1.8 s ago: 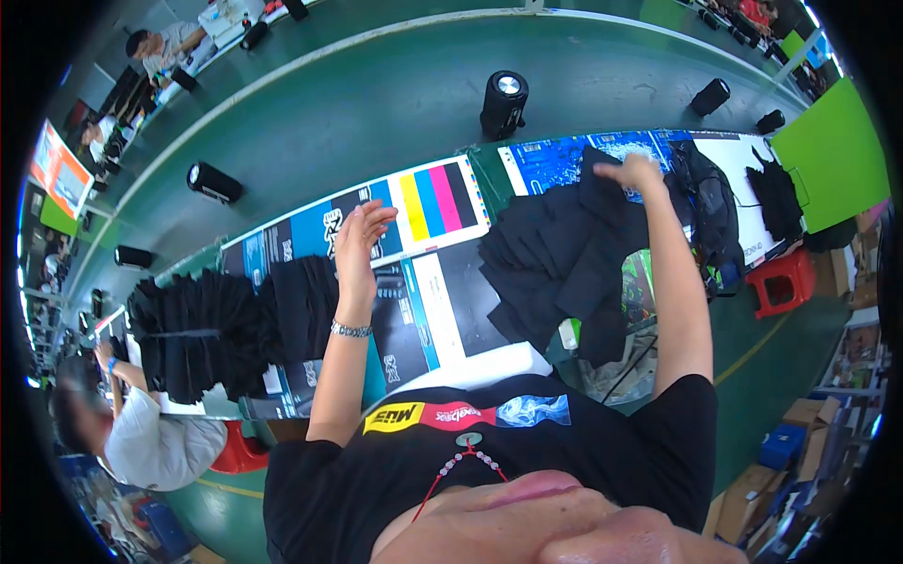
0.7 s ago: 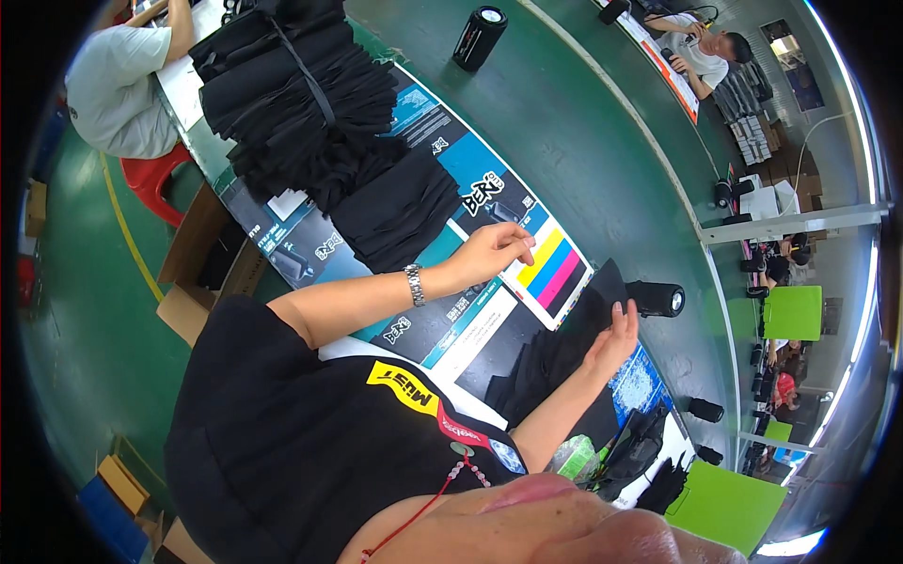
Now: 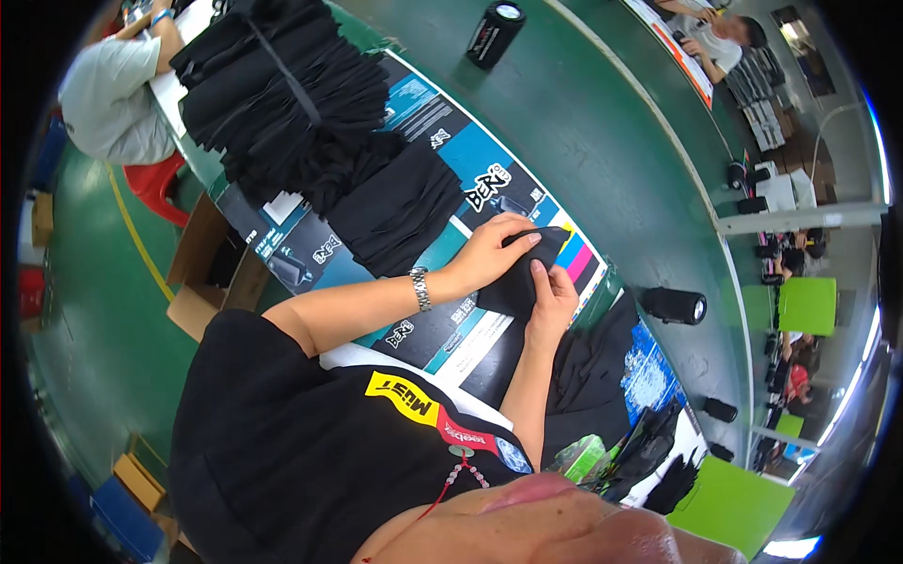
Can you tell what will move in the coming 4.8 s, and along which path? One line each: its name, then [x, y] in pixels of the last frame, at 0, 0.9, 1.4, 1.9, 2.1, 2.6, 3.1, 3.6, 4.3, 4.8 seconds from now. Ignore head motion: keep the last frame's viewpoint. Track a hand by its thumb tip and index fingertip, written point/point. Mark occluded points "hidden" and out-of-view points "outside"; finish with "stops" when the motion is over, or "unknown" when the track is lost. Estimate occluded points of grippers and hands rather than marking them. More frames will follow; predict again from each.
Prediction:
black fabric sleeve: [522, 271] [532, 285] [521, 285] [512, 284] [524, 272] [541, 276] [551, 264] [556, 274] [573, 286] [532, 388]
left hand: [534, 239]/[535, 231] [541, 249]/[540, 253] [539, 279]/[553, 246] [532, 239]/[539, 235] [533, 229]/[538, 223] [526, 261]/[529, 247] [530, 240]/[537, 231] [539, 260]/[547, 260] [554, 276]/[556, 281] [524, 372]/[492, 363]
right hand: [532, 264]/[532, 267] [545, 269]/[559, 293] [541, 278]/[552, 281] [528, 272]/[540, 274] [536, 271]/[549, 271] [547, 274]/[558, 274] [560, 275]/[573, 282] [571, 274]/[575, 268] [602, 287]/[599, 269] [598, 395]/[576, 389]

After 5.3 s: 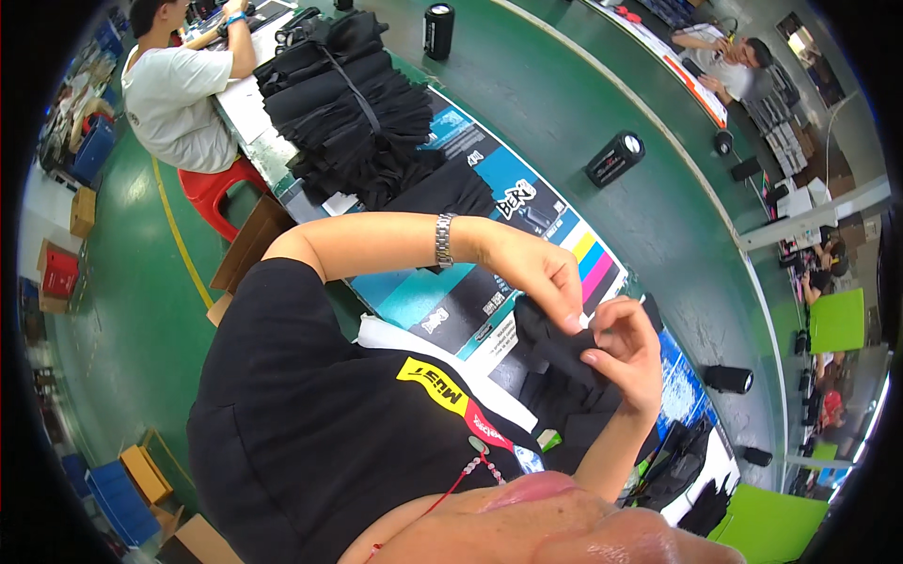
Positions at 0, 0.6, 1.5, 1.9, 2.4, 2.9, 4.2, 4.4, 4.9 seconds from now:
black fabric sleeve: [559, 345] [552, 336] [555, 308] [637, 243] [657, 197] [651, 205] [653, 251] [662, 250] [653, 193]
black cylindrical speaker: [614, 158] [614, 158] [614, 158] [614, 158] [614, 158] [614, 158] [667, 247] [676, 246] [660, 197]
left hand: [575, 330]/[540, 320] [562, 326]/[540, 310] [600, 278]/[605, 275] [640, 221]/[637, 225] [654, 172]/[652, 174] [647, 188]/[636, 191] [678, 204]/[671, 207] [691, 259]/[698, 235] [641, 164]/[635, 163]
right hand: [585, 342]/[606, 321] [587, 357]/[580, 358] [591, 314]/[580, 304] [673, 232]/[667, 221] [682, 188]/[679, 185] [662, 209]/[657, 208] [664, 254]/[663, 246] [669, 256]/[667, 252] [683, 199]/[665, 189]

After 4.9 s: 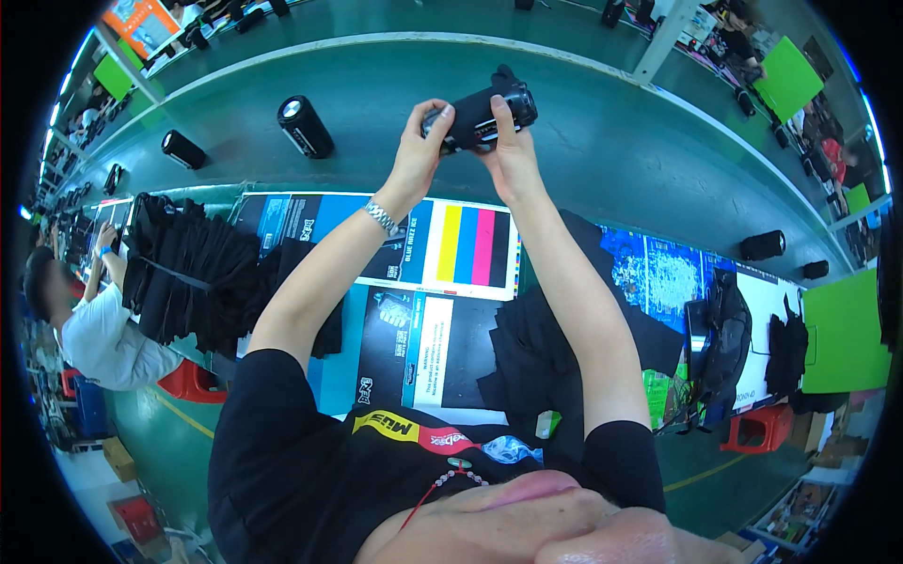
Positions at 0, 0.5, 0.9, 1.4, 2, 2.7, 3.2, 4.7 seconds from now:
black fabric sleeve: [480, 117] [473, 149] [487, 148] [494, 136] [530, 166] [535, 161] [554, 159] [609, 215]
black cylindrical speaker: [480, 120] [468, 143] [485, 140] [492, 148] [533, 161] [537, 157] [556, 156] [611, 213]
left hand: [440, 105]/[443, 105] [470, 108]/[470, 115] [487, 104]/[485, 98] [440, 84]/[469, 89] [497, 111]/[526, 132] [508, 120]/[523, 138] [346, 252]/[325, 232] [287, 260]/[291, 255]
right hand: [506, 101]/[492, 102] [457, 155]/[482, 130] [479, 130]/[492, 126] [531, 132]/[500, 122] [552, 111]/[528, 131] [590, 123]/[540, 130] [605, 124]/[579, 124] [401, 232]/[388, 236]

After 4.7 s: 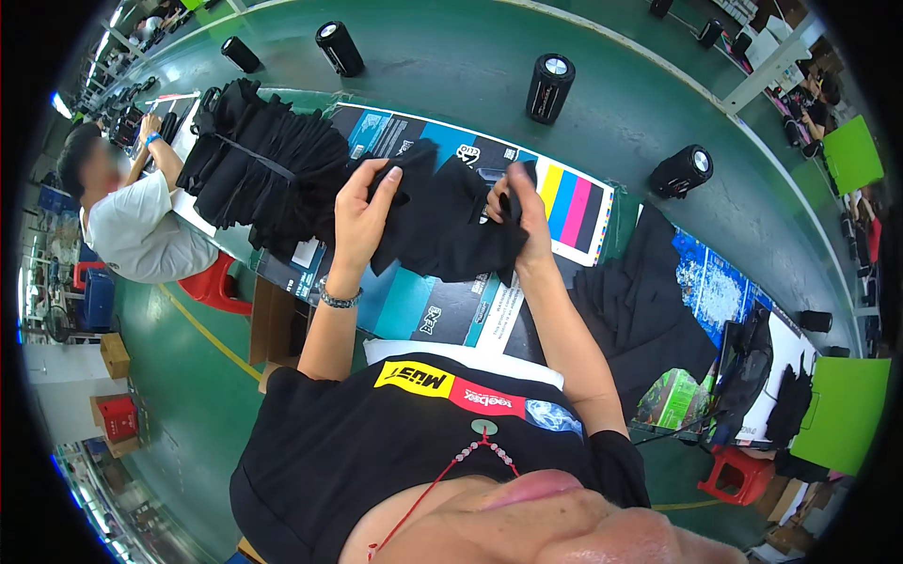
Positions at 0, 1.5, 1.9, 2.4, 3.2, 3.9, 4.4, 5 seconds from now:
black cylindrical speaker: [549, 87] [549, 87] [549, 87] [549, 87] [549, 87] [549, 87] [655, 144] [641, 130]
left hand: [390, 170]/[392, 167] [555, 183]/[559, 168] [560, 160]/[568, 176] [600, 212]/[591, 214] [624, 95]/[626, 93] [660, 101]/[657, 113] [637, 127]/[624, 121] [642, 91]/[638, 93]
right hand: [513, 175]/[497, 176] [569, 207]/[573, 187] [619, 231]/[607, 217] [605, 224]/[611, 211] [670, 120]/[673, 124] [665, 135]/[661, 138] [664, 160]/[663, 161] [660, 138]/[659, 151]

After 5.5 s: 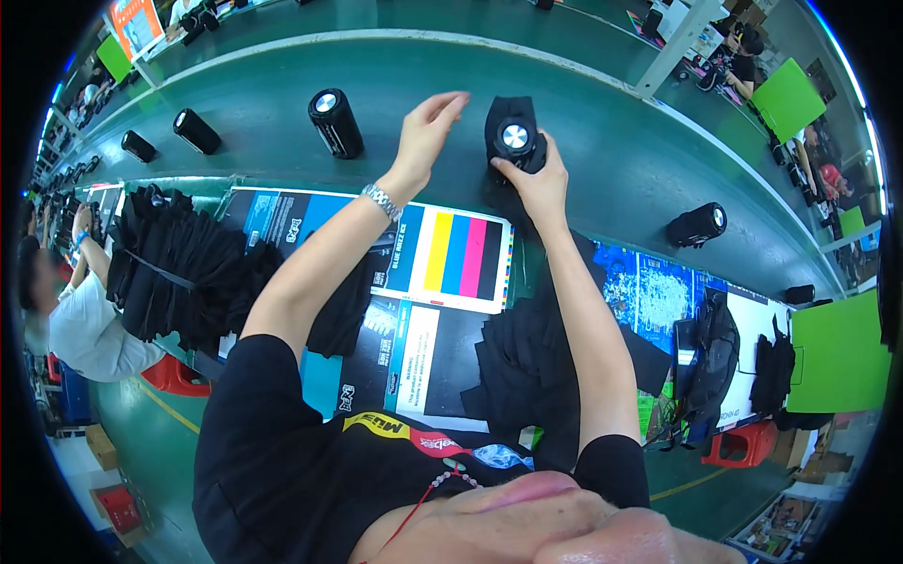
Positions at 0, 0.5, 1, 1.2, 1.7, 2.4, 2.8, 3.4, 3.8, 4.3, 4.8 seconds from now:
black cylindrical speaker: [512, 147] [531, 147] [544, 157] [543, 153] [569, 162] [558, 193] stops
left hand: [461, 102]/[467, 94] [541, 110]/[531, 103] [550, 138]/[550, 128] [536, 76]/[543, 78] [541, 116]/[566, 141] [495, 156]/[502, 156] [429, 267]/[432, 274] [368, 236]/[373, 228] [366, 236]/[369, 227] [347, 229]/[360, 219] [455, 135]/[462, 134]
right hand: [501, 158]/[536, 129] [524, 139]/[549, 138] [573, 184]/[578, 172] [590, 132]/[588, 131] [574, 128]/[568, 131] [676, 160]/[661, 165] [489, 198]/[473, 207] [397, 249]/[402, 244] [385, 257]/[389, 249] [399, 255]/[400, 250] [520, 142]/[519, 135]

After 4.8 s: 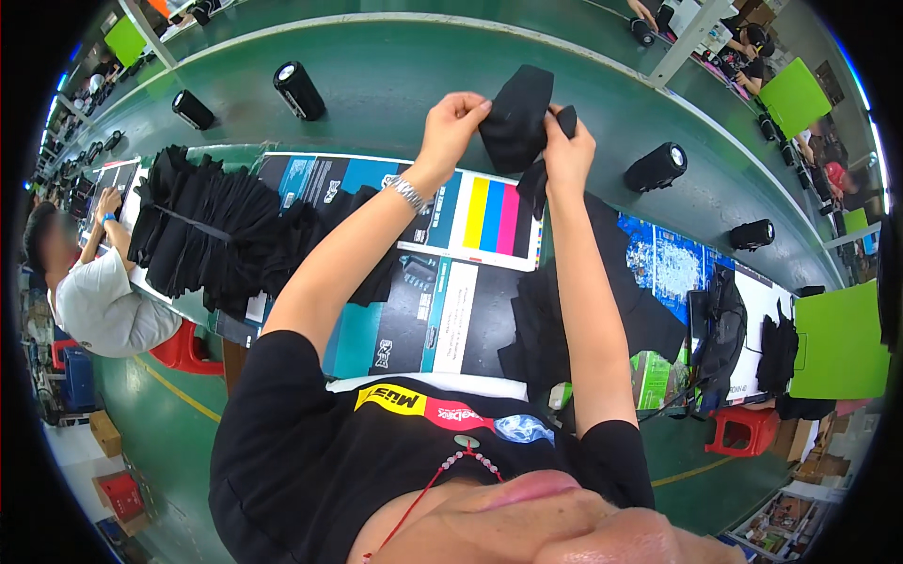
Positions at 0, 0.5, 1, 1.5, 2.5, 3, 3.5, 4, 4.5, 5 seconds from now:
left hand: [486, 106]/[490, 105] [502, 92]/[503, 105] [528, 100]/[533, 107] [520, 111]/[514, 108] [490, 85]/[487, 77] [537, 93]/[529, 90] [543, 109]/[542, 101] [535, 93]/[563, 118] [503, 116]/[509, 122] [454, 196]/[454, 189]
right hand: [545, 113]/[543, 108] [541, 102]/[543, 112] [555, 118]/[556, 123] [558, 140]/[557, 133] [490, 133]/[537, 112] [510, 122]/[545, 118] [549, 163]/[561, 145] [566, 106]/[557, 117] [655, 129]/[628, 126] [503, 155]/[443, 161]

